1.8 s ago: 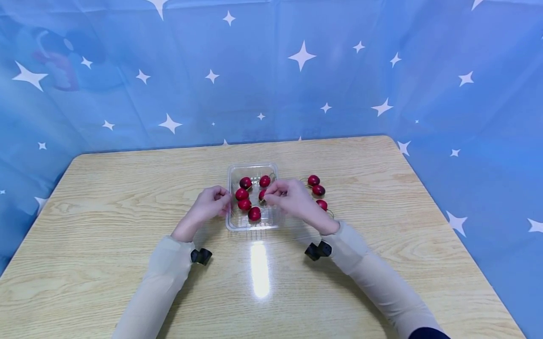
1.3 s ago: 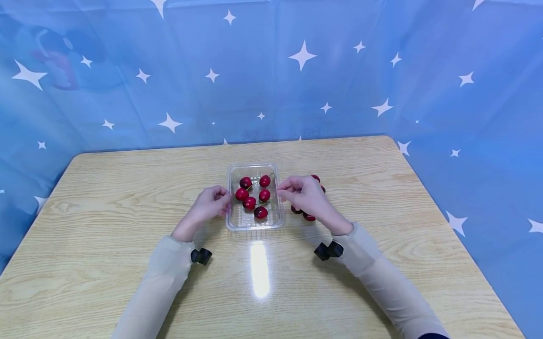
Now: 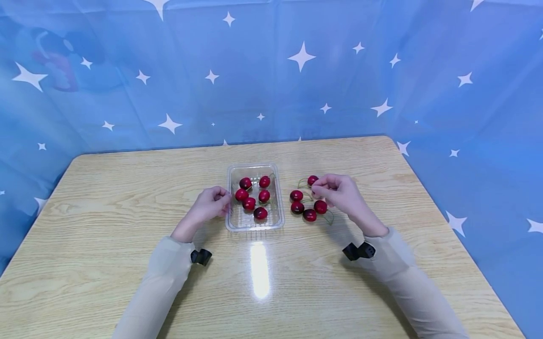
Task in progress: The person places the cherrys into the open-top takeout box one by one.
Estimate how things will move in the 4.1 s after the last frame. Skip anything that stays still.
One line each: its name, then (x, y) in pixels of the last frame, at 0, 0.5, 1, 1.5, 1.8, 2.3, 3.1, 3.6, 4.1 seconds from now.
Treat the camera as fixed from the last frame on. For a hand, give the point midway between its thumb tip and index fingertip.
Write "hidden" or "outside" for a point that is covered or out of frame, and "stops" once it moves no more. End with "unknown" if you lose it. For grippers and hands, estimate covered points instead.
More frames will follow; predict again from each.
pair of red cherries: (315, 211) (315, 211) (315, 211) (315, 211) (315, 211) (313, 212) (312, 209) (311, 204) (307, 197)
right hand: (320, 189) (334, 193) (341, 206) (337, 215) (336, 218) (334, 222) (333, 218) (334, 214) (330, 207)

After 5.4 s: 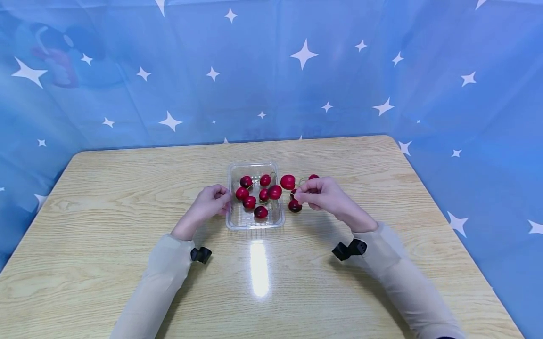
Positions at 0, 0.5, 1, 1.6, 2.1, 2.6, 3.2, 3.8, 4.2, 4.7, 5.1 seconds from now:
pair of red cherries: (282, 187) (266, 190) (250, 197) (244, 204) (243, 208) stops
right hand: (304, 198) (289, 199) (271, 204) (264, 209) (261, 209) (261, 203) (271, 195) (280, 190) (289, 186) (301, 185) (308, 185)

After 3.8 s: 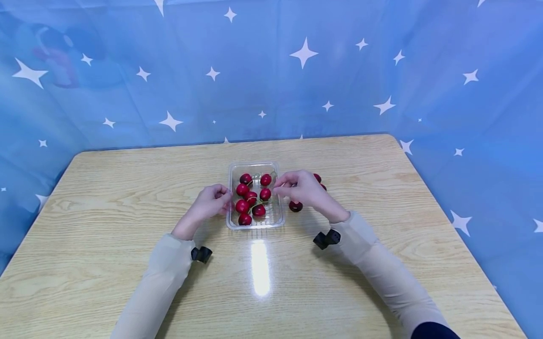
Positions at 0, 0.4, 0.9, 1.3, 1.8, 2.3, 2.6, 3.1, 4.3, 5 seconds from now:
right hand: (281, 190) (290, 186) (302, 184) (309, 185) (315, 190) (316, 196) (316, 198) stops

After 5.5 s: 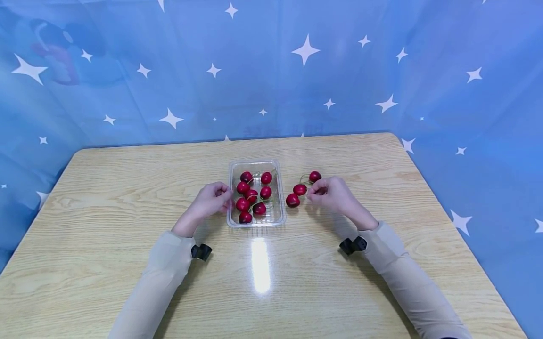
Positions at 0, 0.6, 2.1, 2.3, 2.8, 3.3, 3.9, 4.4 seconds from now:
pair of red cherries: (296, 195) (294, 188) (265, 199) (265, 201) (268, 208) stops
right hand: (317, 197) (315, 189) (286, 198) (286, 200) (283, 204) (281, 198) (290, 186) (295, 181)

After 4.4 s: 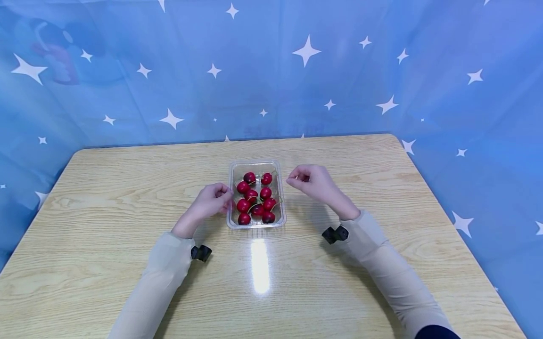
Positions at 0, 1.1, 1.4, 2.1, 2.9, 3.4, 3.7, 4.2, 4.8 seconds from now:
right hand: (295, 182) (306, 177) (308, 179) (310, 183) (316, 181) (320, 180) (317, 181) (318, 175) (322, 171)

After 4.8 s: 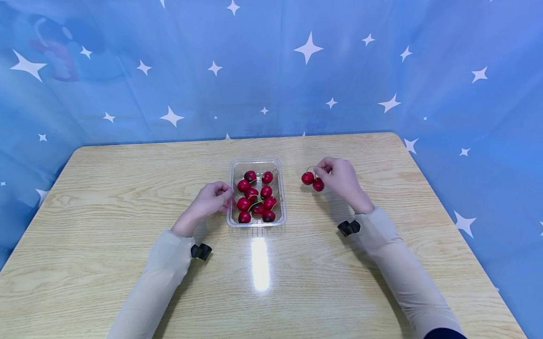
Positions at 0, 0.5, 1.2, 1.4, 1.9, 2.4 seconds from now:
pair of red cherries: (313, 181) (308, 178) (300, 174) (295, 173) (277, 177) (263, 183)
right hand: (323, 170) (322, 168) (315, 164) (311, 162) (292, 167) (277, 171)

